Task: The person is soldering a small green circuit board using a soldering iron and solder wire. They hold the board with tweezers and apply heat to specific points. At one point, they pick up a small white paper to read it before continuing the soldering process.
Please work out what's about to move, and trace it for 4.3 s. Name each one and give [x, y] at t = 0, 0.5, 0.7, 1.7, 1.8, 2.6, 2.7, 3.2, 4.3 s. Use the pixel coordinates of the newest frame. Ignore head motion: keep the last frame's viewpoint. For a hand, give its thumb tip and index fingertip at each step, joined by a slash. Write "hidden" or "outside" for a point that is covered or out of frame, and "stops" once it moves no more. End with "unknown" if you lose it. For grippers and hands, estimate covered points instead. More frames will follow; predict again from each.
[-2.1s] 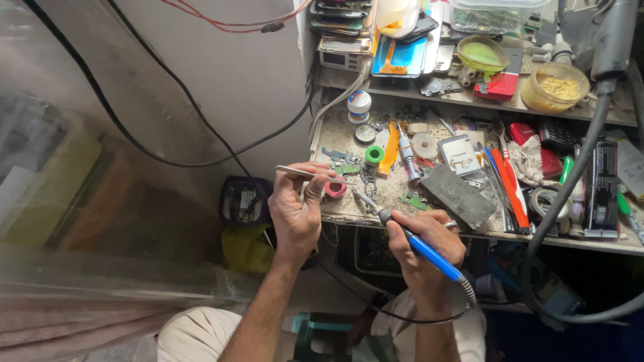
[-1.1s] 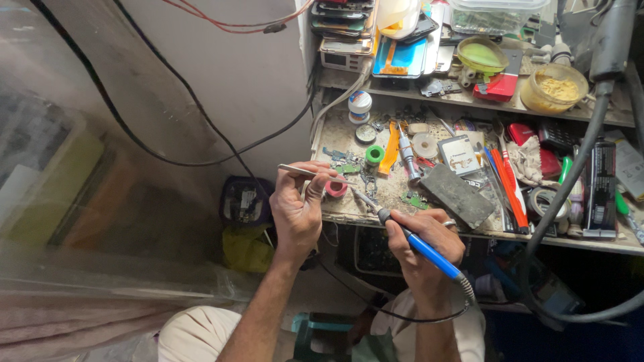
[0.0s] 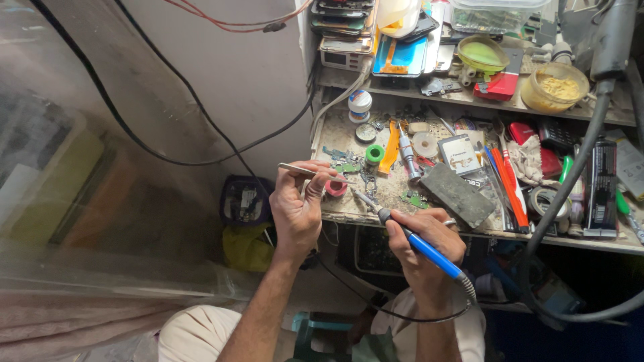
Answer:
blue soldering iron: [420, 245] [437, 246] [458, 248] stops
metal tweezers: [306, 172] [305, 172] [308, 172] [323, 182] stops
left hand: [326, 176]/[319, 169] [325, 174]/[318, 169] [328, 175]/[323, 171] [345, 186]/[339, 181] stops
right hand: [390, 220]/[396, 212] [407, 223]/[412, 214] [431, 222]/[434, 212] [424, 228]/[427, 218] [422, 226]/[428, 216] [428, 227]/[431, 220] [426, 228]/[430, 219] [426, 229]/[429, 219] [422, 225]/[428, 215]

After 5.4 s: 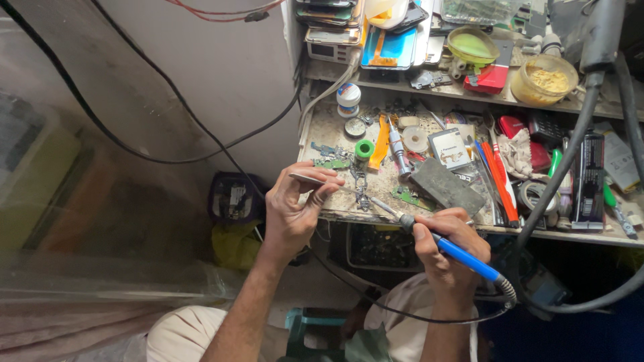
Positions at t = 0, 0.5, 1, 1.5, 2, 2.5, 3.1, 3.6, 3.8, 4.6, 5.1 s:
blue soldering iron: [449, 248] [450, 250] [451, 251] [478, 239] [468, 228] [455, 247] [458, 252] [457, 252] [457, 257] [552, 264] [544, 263]
metal tweezers: [315, 181] [316, 183] [315, 182] hidden hidden hidden [357, 168] [363, 182] [365, 163] hidden hidden
small green circuit board: [408, 197] [408, 197] [408, 197] [408, 197] [399, 198] [390, 199] stops
dark gray rectangular block: [448, 187] [448, 187] [448, 187] [438, 190] [451, 182] [462, 187] stops
left hand: [336, 186]/[329, 181] [336, 186]/[328, 180] [335, 185]/[325, 179] [378, 184]/[384, 174] [382, 201]/[371, 193] [369, 203]/[362, 197] [385, 176]/[395, 163] [383, 190]/[392, 172] [378, 173]/[381, 139] [468, 143]/[467, 143] [474, 142]/[463, 147]
right hand: [418, 226]/[420, 219] [419, 227]/[422, 219] [421, 229]/[423, 221] [444, 217]/[482, 195] [438, 209]/[480, 190] [437, 217]/[454, 200] [441, 227]/[447, 212] [439, 226]/[446, 212] [440, 226]/[451, 214] [534, 236]/[547, 230] [526, 237]/[541, 230]

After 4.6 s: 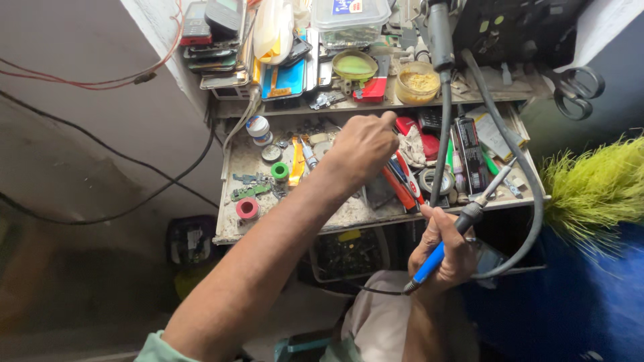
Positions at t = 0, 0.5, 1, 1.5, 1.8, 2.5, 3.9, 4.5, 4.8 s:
blue soldering iron: [451, 237] [446, 238] [442, 237] [443, 238] [443, 235] [436, 243] [393, 254] [391, 244] [391, 244]
metal tweezers: hidden hidden hidden hidden hidden hidden [262, 221] [291, 202] [292, 202]
left hand: [378, 144]/[378, 144] [384, 142]/[378, 148] [387, 171]/[389, 167] [397, 164]/[400, 155] [398, 179]/[398, 181] [414, 149]/[405, 148] [288, 227]/[287, 214] [303, 206]/[292, 196] [303, 205]/[294, 196]
right hand: [433, 216]/[439, 208] [429, 218]/[436, 209] [425, 217]/[431, 210] [426, 218]/[432, 211] [424, 217]/[431, 211] [420, 223]/[426, 216] [360, 247]/[375, 233] [361, 236]/[375, 226] [361, 237]/[375, 226]

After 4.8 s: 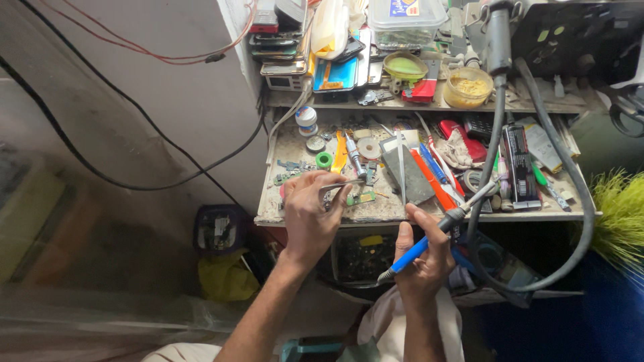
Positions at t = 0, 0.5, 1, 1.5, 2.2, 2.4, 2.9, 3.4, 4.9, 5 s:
metal tweezers: [340, 184] [320, 188] [321, 189] [313, 199] [319, 220] [321, 221] [334, 193] [351, 181] [339, 189] [339, 189]
left hand: [350, 187]/[342, 178] [332, 196]/[326, 190] [330, 197]/[325, 188] [325, 208]/[318, 197] [326, 222]/[330, 212] [324, 220]/[331, 213] [339, 200]/[340, 195] [347, 187]/[354, 177] [339, 196]/[345, 188] [338, 193]/[342, 186]

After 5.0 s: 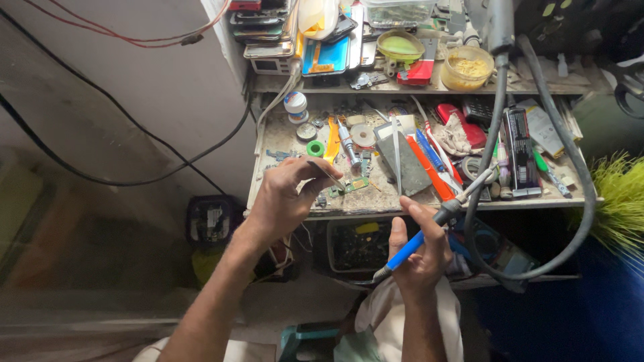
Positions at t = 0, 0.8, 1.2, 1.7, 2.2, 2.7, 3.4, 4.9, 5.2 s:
blue soldering iron: [429, 229] [419, 246] [413, 244] [414, 245] [419, 246] [420, 247] [415, 244] stops
metal tweezers: [331, 177] [323, 175] [323, 174] [325, 175] [302, 171] [341, 200] [342, 199] [337, 197] [337, 196]
left hand: [330, 182]/[334, 174] [328, 182]/[330, 169] [330, 179]/[331, 171] [331, 181]/[336, 171] [317, 176]/[318, 165] [327, 194]/[338, 189] [343, 195]/[340, 188] [339, 202]/[341, 185] [339, 201]/[340, 186]
right hand: [396, 219]/[415, 207] [395, 223]/[409, 211] [391, 224]/[403, 211] [391, 225]/[402, 212] [394, 226]/[404, 214] [398, 226]/[406, 214] [391, 224]/[402, 213] [390, 224]/[396, 214] [389, 225]/[395, 215]

